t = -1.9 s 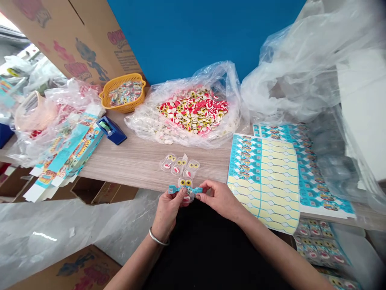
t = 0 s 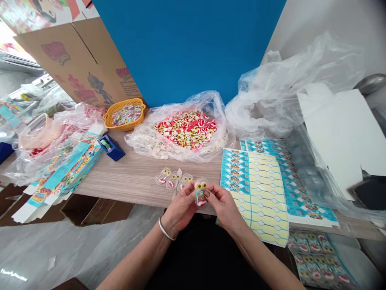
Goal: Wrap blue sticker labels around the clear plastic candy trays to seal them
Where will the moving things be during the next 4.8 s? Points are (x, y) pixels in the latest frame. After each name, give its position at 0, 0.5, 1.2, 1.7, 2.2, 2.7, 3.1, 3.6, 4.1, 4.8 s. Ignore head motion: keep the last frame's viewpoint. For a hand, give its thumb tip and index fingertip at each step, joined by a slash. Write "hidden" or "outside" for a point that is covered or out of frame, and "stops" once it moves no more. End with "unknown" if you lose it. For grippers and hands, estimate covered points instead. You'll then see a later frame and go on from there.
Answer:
clear plastic candy tray: (201, 193) (169, 166) hidden hidden hidden hidden hidden hidden hidden hidden
clear plastic candy tray: (185, 181) (185, 181) (185, 181) (185, 181) (185, 181) (185, 181) (185, 181) (185, 181) (184, 183) (196, 193)
blue sticker label: (201, 194) (169, 167) hidden hidden hidden hidden hidden hidden hidden hidden
blue sticker label: hidden hidden hidden (237, 186) (236, 184) (234, 182) (238, 183) (235, 184) (152, 170) (186, 180)
left hand: (202, 189)/(202, 184) (168, 158)/(167, 160) (206, 177)/(206, 171) (231, 193)/(226, 190) (228, 193)/(226, 190) (221, 193)/(222, 186) (224, 196)/(232, 192) (228, 187)/(235, 190) (152, 178)/(152, 179) (179, 184)/(180, 186)
right hand: (203, 190)/(202, 194) (193, 184)/(192, 186) (248, 186)/(245, 186) (239, 190)/(237, 186) (228, 189)/(225, 190) (232, 182)/(231, 186) (244, 181)/(243, 184) (240, 193)/(236, 190) (181, 193)/(185, 174) (196, 206)/(195, 182)

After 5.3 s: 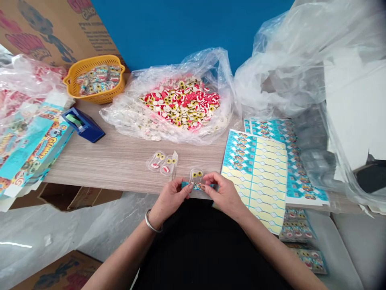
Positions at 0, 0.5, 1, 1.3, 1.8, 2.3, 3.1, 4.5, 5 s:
clear plastic candy tray: (197, 180) (197, 180) (193, 185) (180, 195) (177, 201) (197, 194) (210, 179) (77, 66) hidden
blue sticker label: (197, 186) (196, 179) (192, 186) (178, 195) (175, 200) (194, 191) (206, 181) hidden hidden
left hand: (194, 184)/(192, 190) (191, 176)/(184, 186) (185, 183)/(174, 182) (174, 198)/(173, 200) (176, 197)/(177, 201) (193, 190)/(192, 194) (204, 180)/(201, 177) (89, 57)/(82, 54) (231, 170)/(225, 162)
right hand: (203, 185)/(203, 180) (201, 178)/(202, 174) (196, 182)/(196, 176) (184, 190)/(185, 185) (181, 196)/(181, 183) (204, 188)/(204, 192) (212, 179)/(209, 179) (238, 167)/(235, 165) (259, 168)/(253, 166)

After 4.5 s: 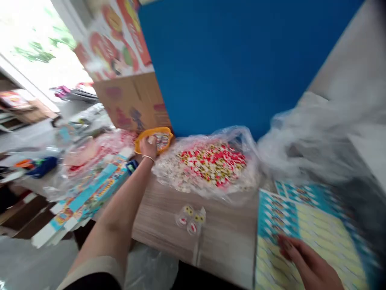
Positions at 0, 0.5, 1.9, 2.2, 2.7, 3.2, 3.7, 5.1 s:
yellow backing sheet with blue stickers: (305, 246) (307, 263) (308, 275) (303, 274) (300, 272) (301, 272) (300, 270) (307, 274)
left hand: (159, 135)/(155, 133) (271, 245)/(262, 231) (278, 261)/(272, 252) (275, 261)/(268, 251) (276, 261)/(269, 250) (271, 261)/(262, 248) (273, 261)/(265, 253) (258, 242)/(257, 249)
right hand: (280, 243)/(275, 238) (310, 250)/(301, 244) (274, 250)/(271, 251) (274, 243)/(273, 247) (273, 243)/(272, 250) (272, 246)/(270, 250) (269, 253)/(263, 245) (267, 266)/(262, 266)

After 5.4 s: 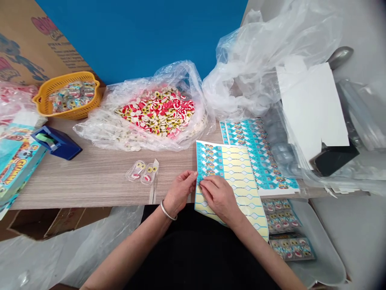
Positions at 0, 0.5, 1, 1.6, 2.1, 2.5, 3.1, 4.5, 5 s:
yellow backing sheet with blue stickers: (227, 183) (230, 184) (230, 172) (224, 143) (235, 152) (244, 151) (252, 151) (242, 154) (240, 154)
left hand: (199, 174)/(198, 178) (205, 169)/(201, 169) (239, 132)/(242, 127) (220, 196)/(218, 185) (217, 187)/(213, 187) (224, 189)/(221, 185) (234, 192)/(232, 191) (234, 193)/(233, 188) (227, 194)/(225, 191)
right hand: (203, 187)/(199, 185) (247, 175)/(257, 164) (266, 137)/(269, 127) (251, 178)/(248, 172) (246, 187)/(246, 188) (238, 195)/(236, 189) (236, 194)/(231, 193) (234, 194)/(232, 195) (231, 194)/(227, 192)

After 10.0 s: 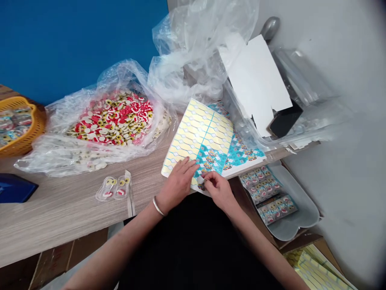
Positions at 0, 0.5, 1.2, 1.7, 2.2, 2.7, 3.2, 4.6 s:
clear plastic candy tray: (122, 188) (122, 188) (131, 184) (144, 181) (151, 181) (151, 181) (151, 181) (120, 215)
blue sticker label: (202, 181) (184, 181) (153, 180) (147, 177) (148, 192) (147, 181) (149, 180) (119, 216)
left hand: (195, 180)/(203, 169) (198, 179)/(197, 164) (132, 196)/(126, 190) (135, 194)/(148, 190) (136, 199)/(142, 206) (140, 182)/(137, 194) (141, 181)/(139, 192) (118, 215)/(121, 217)

